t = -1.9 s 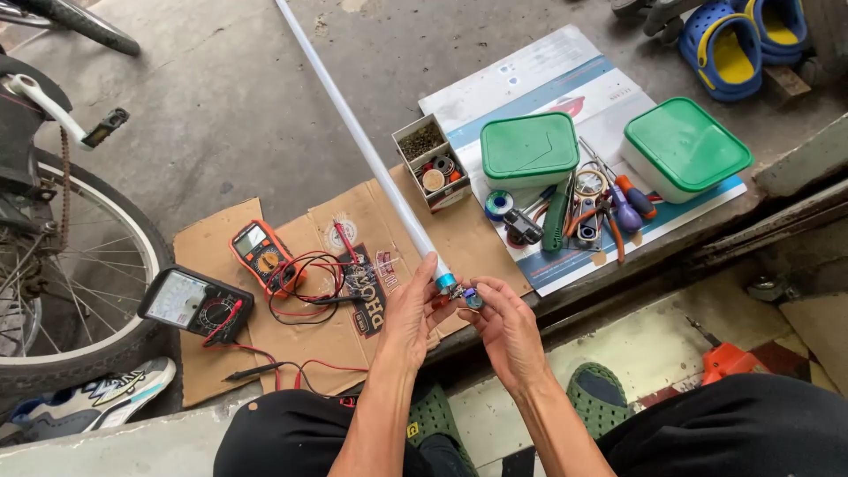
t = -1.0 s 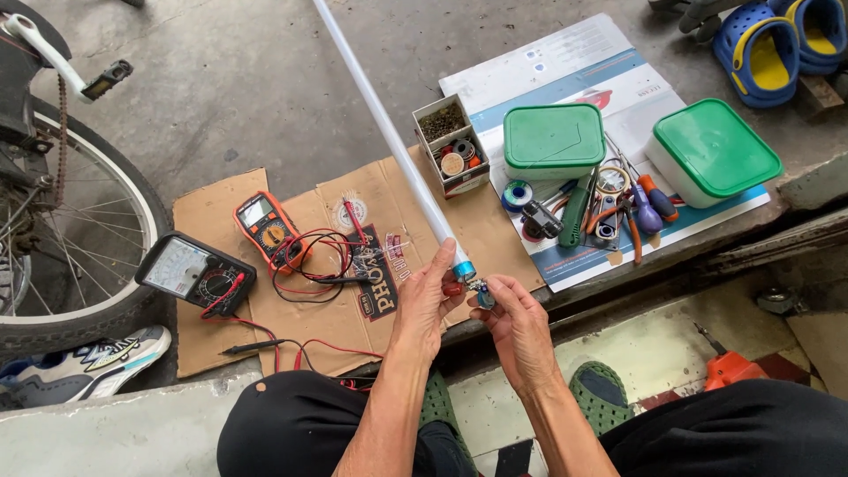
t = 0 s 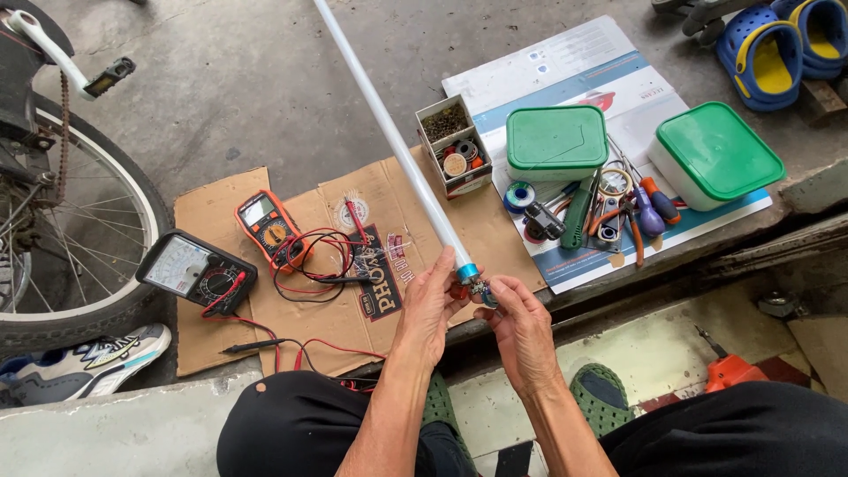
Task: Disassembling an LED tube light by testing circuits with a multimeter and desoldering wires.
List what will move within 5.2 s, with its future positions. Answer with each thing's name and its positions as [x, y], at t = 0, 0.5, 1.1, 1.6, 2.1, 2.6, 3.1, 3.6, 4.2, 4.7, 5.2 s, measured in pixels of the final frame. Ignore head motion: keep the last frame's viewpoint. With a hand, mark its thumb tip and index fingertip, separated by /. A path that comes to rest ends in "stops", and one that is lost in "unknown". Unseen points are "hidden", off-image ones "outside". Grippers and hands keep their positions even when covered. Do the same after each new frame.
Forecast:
white LED tube light: [395, 136] [397, 138] [394, 130] [395, 133] [397, 133] [397, 130] [400, 128] [393, 115] [384, 89] [372, 89] [385, 117]
blue end cap with driver circuit board: [485, 294] [489, 292] [486, 289] [489, 289] [489, 290] [478, 290] [483, 294] [480, 290] [468, 277] [470, 264] [479, 267]
left hand: [453, 249]/[470, 256] [473, 259]/[475, 255] [466, 248]/[470, 248] [468, 248]/[472, 251] [466, 247]/[471, 250] [470, 245]/[470, 247] [474, 241]/[475, 246] [462, 234]/[474, 236] [451, 202]/[452, 227] [433, 198]/[442, 219] [446, 225]/[452, 237]
right hand: [495, 284]/[487, 282] [502, 282]/[493, 280] [498, 280]/[489, 276] [500, 282]/[488, 277] [501, 280]/[488, 276] [488, 284]/[479, 277] [491, 284]/[484, 279] [494, 280]/[484, 272] [454, 293]/[454, 257] [478, 277]/[478, 248] [495, 272]/[486, 251]

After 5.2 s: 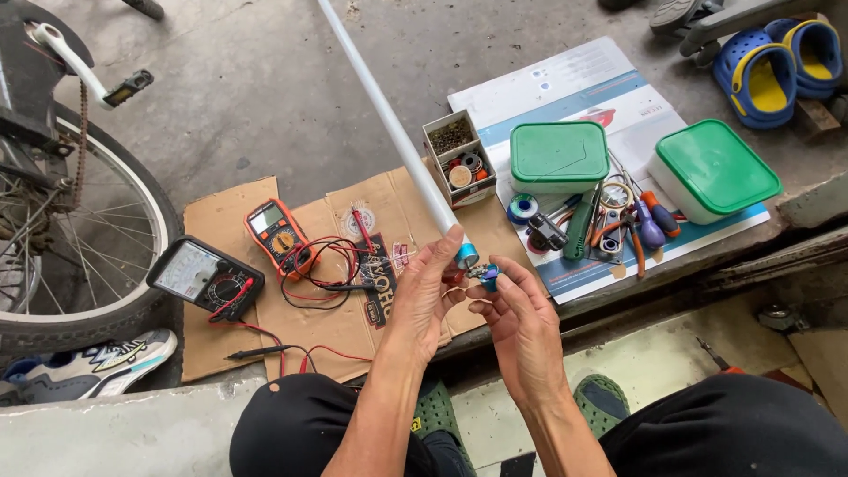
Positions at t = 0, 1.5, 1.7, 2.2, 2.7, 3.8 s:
white LED tube light: [396, 130] [418, 179] stops
blue end cap with driver circuit board: [486, 274] [490, 293] stops
left hand: [455, 233]/[460, 245] [467, 289]/[464, 286] [468, 300]/[466, 297] [477, 315]/[474, 309] stops
right hand: [501, 279]/[493, 259] [491, 298]/[488, 295] [490, 305]/[486, 300] stops

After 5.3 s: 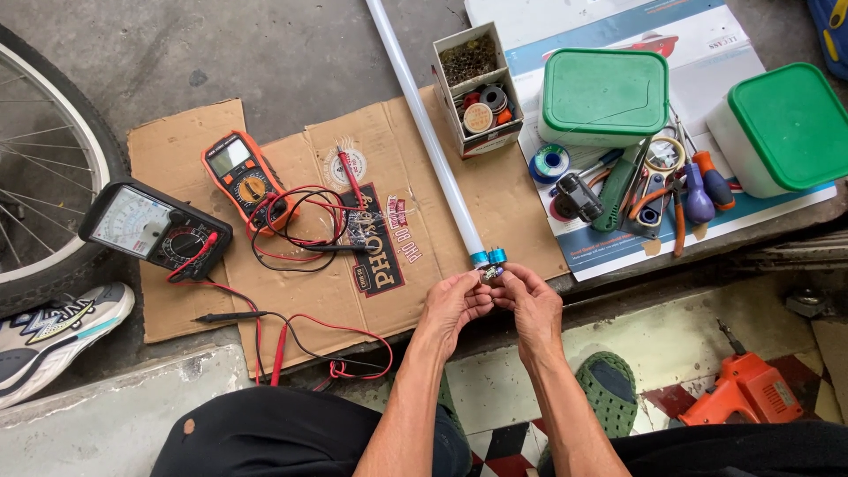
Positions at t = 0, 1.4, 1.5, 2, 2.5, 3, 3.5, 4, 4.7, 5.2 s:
left hand: [479, 274]/[485, 276] [478, 270]/[477, 270] [476, 267]/[478, 272] [471, 258]/[477, 272] [472, 256]/[476, 270] [470, 258]/[477, 272] [472, 258]/[477, 273] [472, 261]/[477, 276] [466, 262]/[476, 276] [464, 265]/[475, 277]
right hand: [506, 275]/[504, 266] [504, 271]/[502, 266] [505, 271]/[502, 265] [503, 272]/[499, 265] [502, 274]/[497, 268] [502, 272]/[497, 267] [506, 271]/[504, 264] [502, 274]/[507, 269] [510, 266]/[516, 252] [507, 265]/[506, 259]

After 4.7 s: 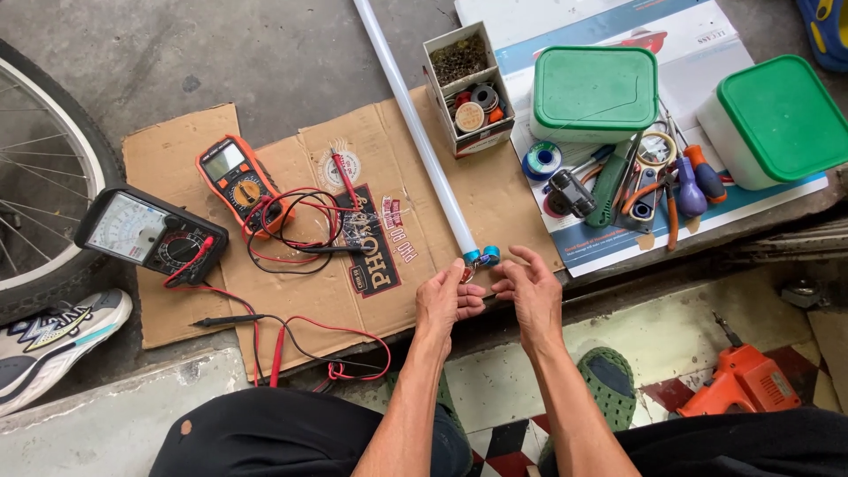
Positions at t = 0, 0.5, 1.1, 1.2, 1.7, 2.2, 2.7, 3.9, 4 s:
left hand: [461, 261]/[471, 274] [458, 264]/[470, 275] [456, 267]/[469, 274] [456, 268]/[470, 274] [457, 267]/[470, 274] [460, 267]/[471, 274] [463, 269]/[473, 274] [485, 284]/[467, 265] [487, 284]/[471, 267]
right hand: [504, 263]/[510, 250] [501, 263]/[500, 257] [497, 270]/[493, 259] [497, 272]/[494, 263] [500, 276]/[501, 270] [504, 271]/[505, 269] [505, 267]/[507, 262] [506, 278]/[509, 270] [506, 277]/[509, 269]

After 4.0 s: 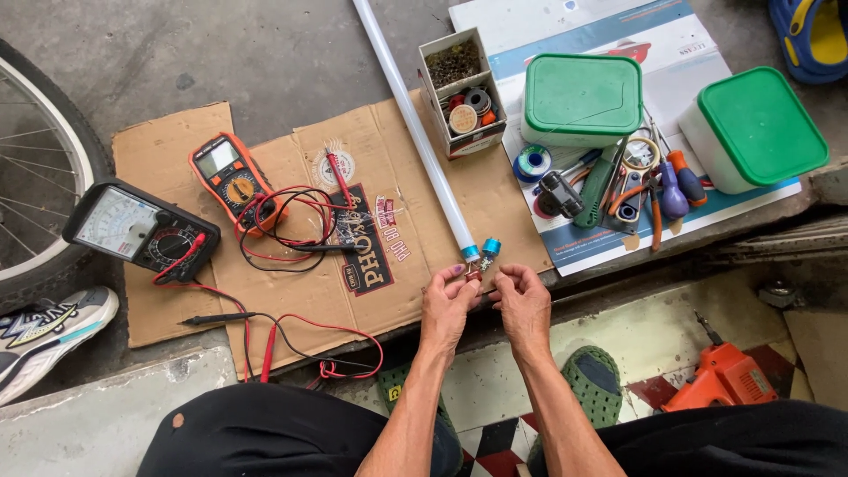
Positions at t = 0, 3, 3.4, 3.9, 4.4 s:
orange soldering gun: [725, 378] [725, 378] [747, 375] outside outside
left hand: [478, 283]/[463, 267] [374, 118]/[364, 126] [317, 209]/[309, 187] [372, 243]/[371, 222] [423, 269]/[424, 246]
right hand: [497, 276]/[500, 269] outside/[780, 468] [730, 362]/[716, 369] outside outside

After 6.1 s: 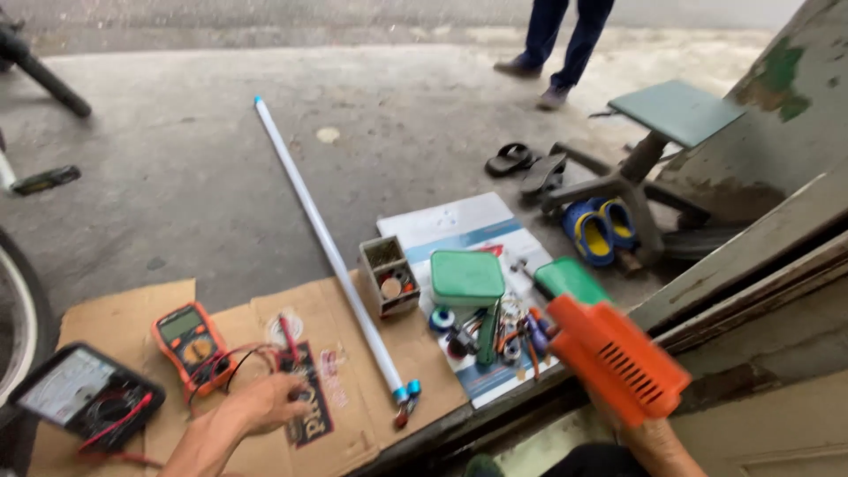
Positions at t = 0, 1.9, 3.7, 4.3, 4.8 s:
orange soldering gun: [615, 356] [721, 425] hidden hidden [700, 400]
small divided box of screws and solder supplies: [390, 276] [390, 276] [390, 276] [386, 287] [403, 302]
left hand: [309, 406]/[298, 404] [452, 318]/[427, 314] [472, 326]/[465, 302] [371, 295]/[368, 306] [383, 313]/[383, 328]
right hand: [593, 371]/[599, 311] [708, 416]/[673, 439] unknown

